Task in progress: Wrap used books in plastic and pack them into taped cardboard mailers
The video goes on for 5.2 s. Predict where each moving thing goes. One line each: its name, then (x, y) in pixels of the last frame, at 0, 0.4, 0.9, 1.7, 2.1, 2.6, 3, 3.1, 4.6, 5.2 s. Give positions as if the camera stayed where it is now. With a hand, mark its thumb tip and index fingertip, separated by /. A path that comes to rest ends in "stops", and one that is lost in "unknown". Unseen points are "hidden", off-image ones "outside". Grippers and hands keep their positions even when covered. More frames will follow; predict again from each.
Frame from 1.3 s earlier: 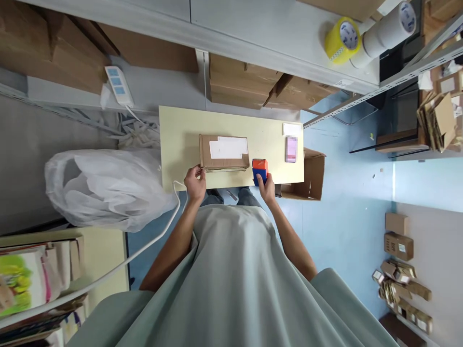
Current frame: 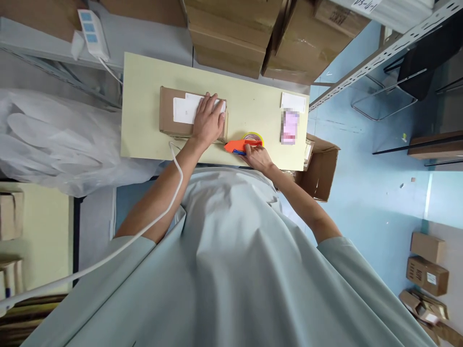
small cardboard mailer box: (192, 114) (196, 114) (204, 107) (208, 111) (195, 114) (194, 118) (194, 119) (195, 119) (198, 111) (197, 115)
orange and blue tape dispenser: (244, 146) (239, 143) (229, 150) (252, 126) (237, 133) (217, 151) (221, 152) (231, 144) (223, 154) (251, 126)
left hand: (228, 114)/(228, 103) (228, 118)/(231, 108) (226, 131)/(236, 124) (226, 133)/(233, 129) (207, 96)/(195, 84) (215, 124)/(220, 115) (215, 125)/(219, 118) (215, 125)/(219, 118) (222, 129)/(224, 130) (226, 140)/(225, 130)
right hand: (240, 154)/(245, 146) (236, 153)/(239, 144) (229, 155)/(227, 156) (255, 128)/(253, 124) (244, 134)/(237, 130) (219, 153)/(215, 155) (227, 153)/(222, 153) (239, 145)/(234, 144) (226, 155)/(222, 157) (256, 128)/(255, 126)

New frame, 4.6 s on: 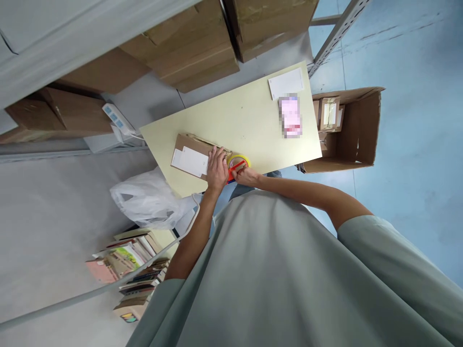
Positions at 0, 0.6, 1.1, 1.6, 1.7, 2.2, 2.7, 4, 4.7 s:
small cardboard mailer box: (200, 158) (201, 159) (199, 158) (197, 161) (197, 160) (174, 187) (174, 187) (222, 150) (237, 150)
orange and blue tape dispenser: (237, 168) (252, 128) (237, 134) (242, 124) (237, 119) (146, 12) outside outside outside
left hand: (225, 159)/(228, 153) (233, 162)/(229, 152) (227, 159)/(228, 150) (227, 159)/(231, 151) (227, 159)/(232, 152) (133, 74)/(113, 41) (63, 41)/(88, 33) (209, 148)/(212, 148) (230, 151)/(221, 153)
right hand: (239, 173)/(237, 174) (255, 135)/(254, 130) (236, 142)/(235, 138) (238, 133)/(241, 131) (234, 130)/(238, 128) (128, 35)/(162, 5) outside (262, 137)/(261, 132) (245, 141)/(262, 126)

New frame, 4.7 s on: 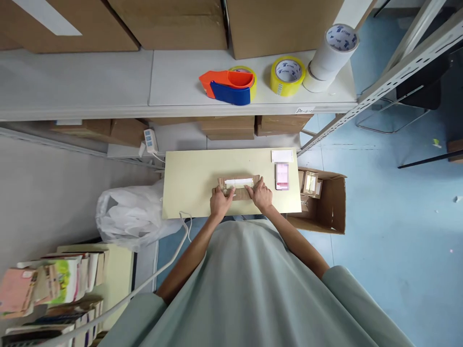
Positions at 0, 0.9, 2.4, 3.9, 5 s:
small cardboard mailer box: (240, 188) (236, 194) (231, 186) stops
left hand: (233, 188)/(225, 188) (227, 192)/(229, 193) (223, 202)/(212, 189) (273, 166)/(270, 157) (273, 154)/(270, 157)
right hand: (247, 184)/(261, 177) (257, 191)/(260, 196) (252, 202)/(251, 196) (290, 159)/(288, 159) (291, 155)/(289, 159)

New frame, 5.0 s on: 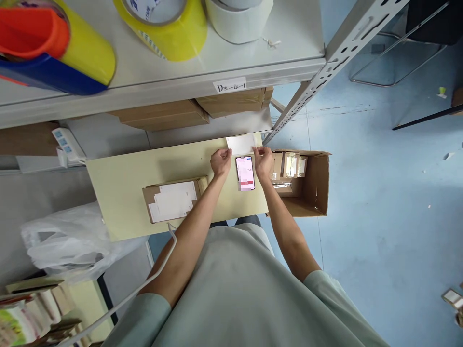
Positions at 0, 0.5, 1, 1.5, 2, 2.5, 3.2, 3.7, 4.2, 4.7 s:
white adhesive shipping label: (241, 145) (234, 145) (216, 148) (217, 148) (218, 150) (175, 174) (141, 233) (87, 278) (53, 296) (78, 276)
right hand: (255, 146)/(255, 150) (238, 149)/(236, 151) (228, 139)/(229, 149) (230, 141)/(230, 150) (231, 141)/(231, 148) (198, 151)/(207, 163) (137, 243)/(162, 231) (50, 306)/(91, 284) (18, 321)/(70, 294) (93, 270)/(100, 274)

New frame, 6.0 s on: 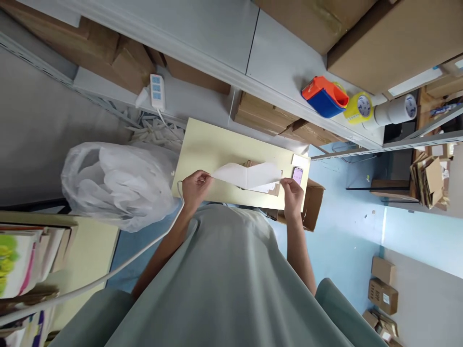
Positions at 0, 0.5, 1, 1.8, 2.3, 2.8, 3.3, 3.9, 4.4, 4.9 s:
white adhesive shipping label: (263, 174) (264, 176) (280, 178) (296, 183) (293, 183) (287, 186) (278, 184) (271, 182) (271, 182) (276, 182)
white label backing paper: (229, 174) (161, 116) hidden hidden hidden hidden hidden hidden hidden hidden
left hand: (209, 178)/(210, 179) (172, 123)/(165, 117) unknown
right hand: (283, 180)/(280, 183) (276, 176)/(273, 180) (282, 179)/(279, 182) (276, 192)/(274, 193) (289, 187)/(285, 189) (284, 189)/(280, 194) (277, 185)/(276, 190) (272, 180)/(271, 184) (271, 180)/(271, 184) (263, 191)/(266, 175)

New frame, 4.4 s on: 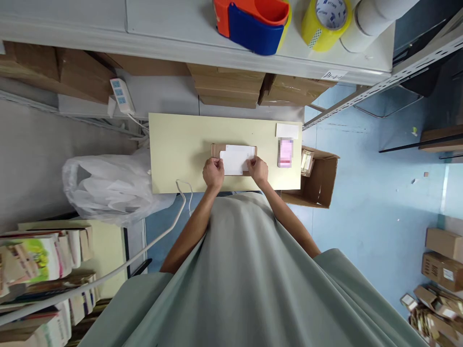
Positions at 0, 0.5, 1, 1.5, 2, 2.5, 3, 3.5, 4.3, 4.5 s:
small cardboard mailer box: (234, 159) (234, 159) (234, 159) (235, 161) (238, 169) (242, 170) (252, 195) (271, 212) (334, 203) (341, 199)
white adhesive shipping label: (234, 163) (236, 162) (237, 162) (239, 163) (246, 170) (246, 170) hidden hidden hidden hidden
left hand: (221, 159)/(219, 162) (244, 172)/(242, 156) (237, 172)/(229, 155) (241, 173)/(228, 156) (237, 186)/(222, 173) (230, 189)/(211, 180) (240, 207)/(230, 196) (255, 218)/(249, 209) (330, 200)/(329, 190) (341, 196)/(341, 186)
right hand: (248, 160)/(248, 164) (236, 174)/(238, 156) (239, 177)/(243, 156) (239, 174)/(241, 154) (261, 180)/(255, 168) (261, 183)/(268, 167) (270, 205)/(274, 191) (290, 216)/(289, 209) (338, 215)/(328, 218) (340, 211)/(331, 212)

